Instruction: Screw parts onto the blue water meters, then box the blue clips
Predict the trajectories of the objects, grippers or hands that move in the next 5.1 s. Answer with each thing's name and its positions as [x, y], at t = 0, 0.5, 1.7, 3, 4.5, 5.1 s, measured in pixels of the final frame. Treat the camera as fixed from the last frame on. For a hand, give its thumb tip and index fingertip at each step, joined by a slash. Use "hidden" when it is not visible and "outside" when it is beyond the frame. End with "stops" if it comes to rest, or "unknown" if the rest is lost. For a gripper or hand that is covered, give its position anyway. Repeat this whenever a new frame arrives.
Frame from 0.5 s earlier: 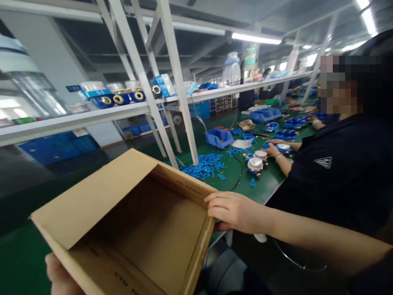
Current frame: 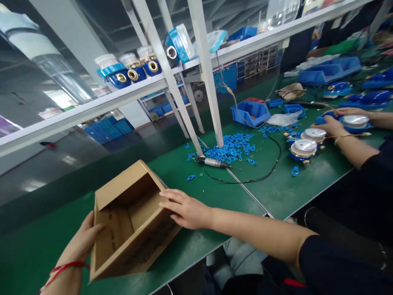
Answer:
open cardboard box: [132, 220] [128, 210] stops
corded electric screwdriver: [213, 162] [213, 162] [267, 152] stops
handful of blue plastic clips: hidden hidden [194, 180] [208, 187] [205, 187] [204, 186]
right hand: [172, 217]/[159, 207] [222, 169]/[218, 160] [268, 161]/[268, 153] [234, 159]/[234, 154] [216, 158]/[217, 153] [216, 151]/[217, 149]

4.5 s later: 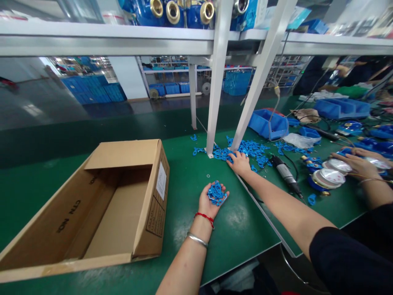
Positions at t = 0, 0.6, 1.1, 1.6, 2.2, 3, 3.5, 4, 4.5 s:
open cardboard box: [104, 205] [104, 205] [104, 205] [104, 205] [104, 205] [104, 205] [118, 195] [115, 180] [117, 180]
handful of blue plastic clips: [216, 193] [214, 192] [213, 192] [214, 192] [212, 193] [111, 172] hidden hidden hidden
left hand: [212, 184]/[216, 183] [211, 184]/[216, 182] [205, 182]/[213, 181] [205, 181]/[214, 180] [206, 182]/[214, 182] [101, 154]/[121, 155] [169, 204]/[154, 182] [182, 194]/[182, 180] [198, 160]/[199, 160]
right hand: [229, 161]/[229, 155] [235, 154]/[234, 152] [212, 187]/[210, 185] [222, 184]/[214, 179] [228, 173]/[223, 176] [226, 176]/[222, 178] stops

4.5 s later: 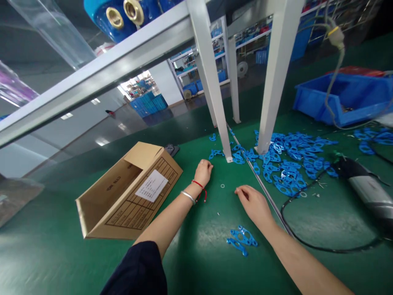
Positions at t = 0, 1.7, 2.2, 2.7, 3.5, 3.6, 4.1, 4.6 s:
few blue plastic clips: [215, 153] hidden [206, 157] [216, 161] hidden hidden hidden hidden
small bunch of blue plastic clips: [242, 239] [242, 239] [242, 239] [242, 239] [242, 239] [242, 239] [242, 239] [251, 237]

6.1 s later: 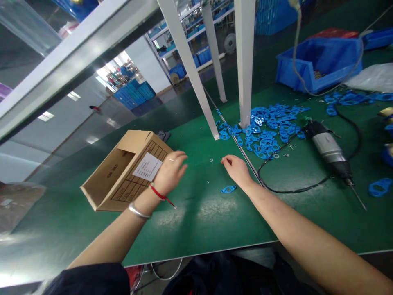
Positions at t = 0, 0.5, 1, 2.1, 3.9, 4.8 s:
handful of blue plastic clips: hidden hidden hidden [233, 145] [235, 146] [218, 151]
left hand: [186, 167]/[188, 158] [223, 180]/[225, 177] [238, 139]/[239, 139] [238, 133]/[238, 126] [239, 149]/[240, 139] [221, 151]/[220, 149]

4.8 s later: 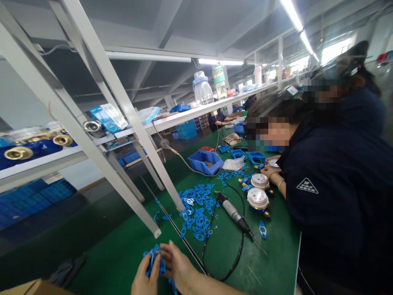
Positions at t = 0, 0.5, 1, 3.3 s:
handful of blue plastic clips: [155, 261] outside hidden hidden
left hand: [157, 259]/[158, 255] outside unknown
right hand: [173, 240]/[162, 246] [171, 247]/[166, 251] [158, 269]/[157, 281] [158, 288]/[154, 285]

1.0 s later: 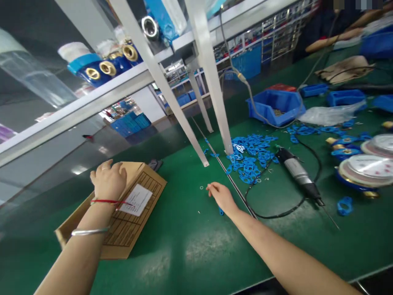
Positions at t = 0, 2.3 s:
right hand: [209, 185]/[207, 191] [207, 195]/[204, 192]

